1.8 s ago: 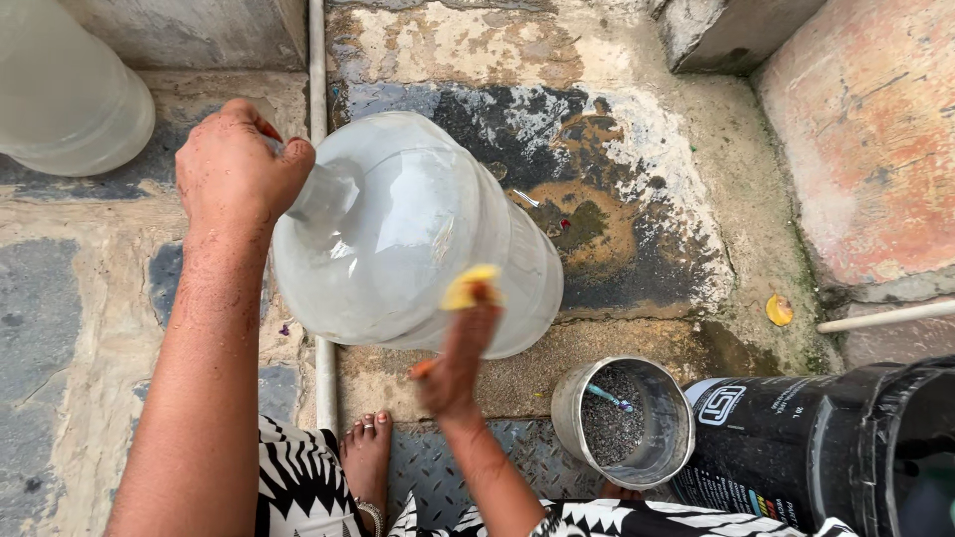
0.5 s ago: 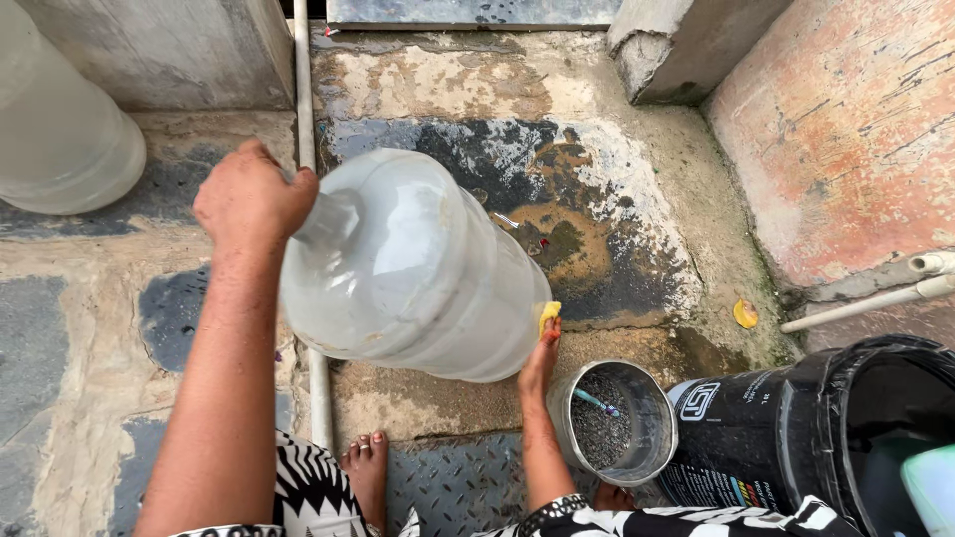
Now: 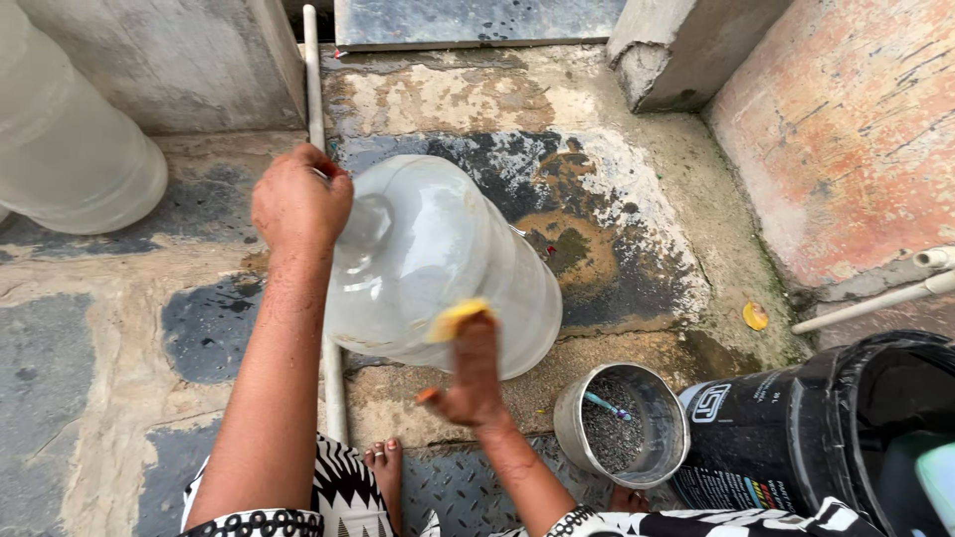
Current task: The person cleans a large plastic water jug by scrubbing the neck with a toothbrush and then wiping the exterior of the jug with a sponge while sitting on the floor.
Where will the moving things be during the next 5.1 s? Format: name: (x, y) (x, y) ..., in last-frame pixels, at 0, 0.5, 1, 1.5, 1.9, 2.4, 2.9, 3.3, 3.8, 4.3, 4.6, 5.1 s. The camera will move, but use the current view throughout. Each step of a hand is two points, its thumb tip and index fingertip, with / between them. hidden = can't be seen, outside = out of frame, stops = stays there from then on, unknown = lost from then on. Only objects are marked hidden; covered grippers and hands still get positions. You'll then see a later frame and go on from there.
large translucent plastic water jug: (442, 265) (442, 254) (444, 245) (448, 246) (444, 259) (434, 267) (436, 273) (437, 268) (444, 263) (448, 264) stops
yellow sponge: (460, 318) (451, 284) (548, 264) (571, 291) (535, 277) (454, 248) (509, 233) (546, 314) (545, 316) (511, 286) (514, 288) (518, 292)
left hand: (341, 181)/(329, 174) (368, 192)/(328, 175) (364, 191)/(326, 172) (360, 194)/(324, 179) (347, 187)/(306, 181) (335, 187)/(288, 194) (361, 189)/(339, 178) (361, 194)/(335, 182) (364, 191)/(341, 181) (369, 195)/(347, 183) (372, 197)/(350, 183) (385, 196)/(366, 184)
right hand: (423, 393)/(458, 315) (431, 371)/(454, 290) (552, 285)/(549, 260) (584, 295)/(560, 286) (600, 316)/(556, 308) (456, 331)/(460, 262) (522, 292)/(511, 238) (512, 344)/(550, 311) (500, 344)/(540, 308) (509, 354)/(512, 286) (587, 348)/(544, 339) (490, 342)/(513, 295)

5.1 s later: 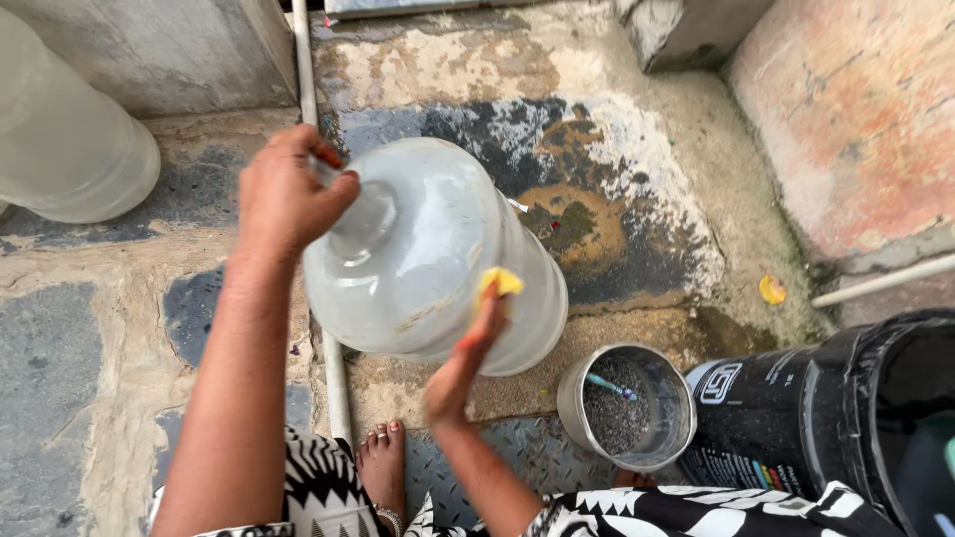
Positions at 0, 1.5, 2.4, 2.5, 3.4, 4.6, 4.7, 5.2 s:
large translucent plastic water jug: (433, 257) (427, 289) (421, 249) (425, 246) (436, 240) (447, 266) (434, 285) (436, 283)
yellow sponge: (500, 283) (454, 237) (563, 300) (564, 292) (501, 189) (405, 260) (444, 194) (404, 306)
left hand: (352, 181)/(330, 168) (369, 191)/(345, 176) (308, 181)/(285, 172) (315, 182)/(289, 171) (347, 166)/(323, 152) (400, 176)/(377, 161) (400, 180)/(378, 161) (379, 185)/(362, 168)
right hand: (466, 340)/(497, 285) (410, 301)/(464, 224) (558, 309)/(569, 285) (570, 293)/(569, 278) (524, 239)/(506, 184) (387, 296)/(424, 225) (439, 214)/(462, 158) (381, 356)/(395, 281)

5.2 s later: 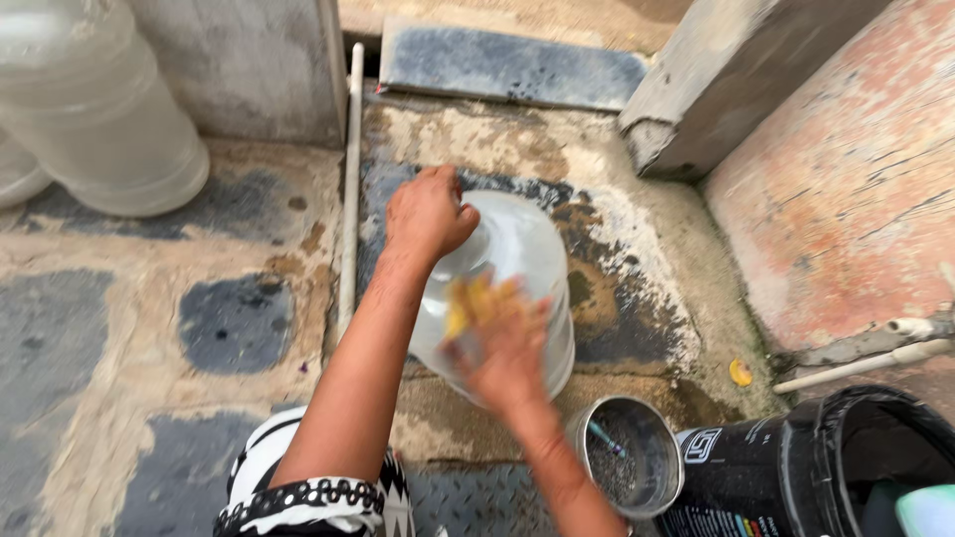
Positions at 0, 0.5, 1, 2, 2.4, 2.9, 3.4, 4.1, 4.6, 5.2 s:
large translucent plastic water jug: (492, 292) (482, 280) (477, 272) (483, 270) (499, 275) (516, 295) (508, 284) (478, 276) (473, 282) (466, 294)
yellow sponge: (469, 304) (554, 318) (573, 353) (568, 307) (479, 305) (551, 260) (404, 273) (533, 256) (572, 320) (547, 306)
left hand: (464, 210)/(452, 196) (444, 194)/(429, 187) (435, 193)/(423, 187) (439, 198)/(427, 189) (455, 199)/(439, 189) (524, 240)/(507, 206) (512, 227)/(485, 182) (421, 228)/(408, 208) (406, 216)/(385, 200) (397, 210)/(361, 218)
right hand: (443, 344)/(465, 284) (551, 335)/(564, 310) (574, 352)/(570, 351) (584, 315)/(575, 305) (431, 382)/(452, 295) (471, 302)/(534, 240) (383, 336)/(410, 272) (548, 296)/(534, 254) (581, 314)/(559, 313) (550, 319)/(544, 296)

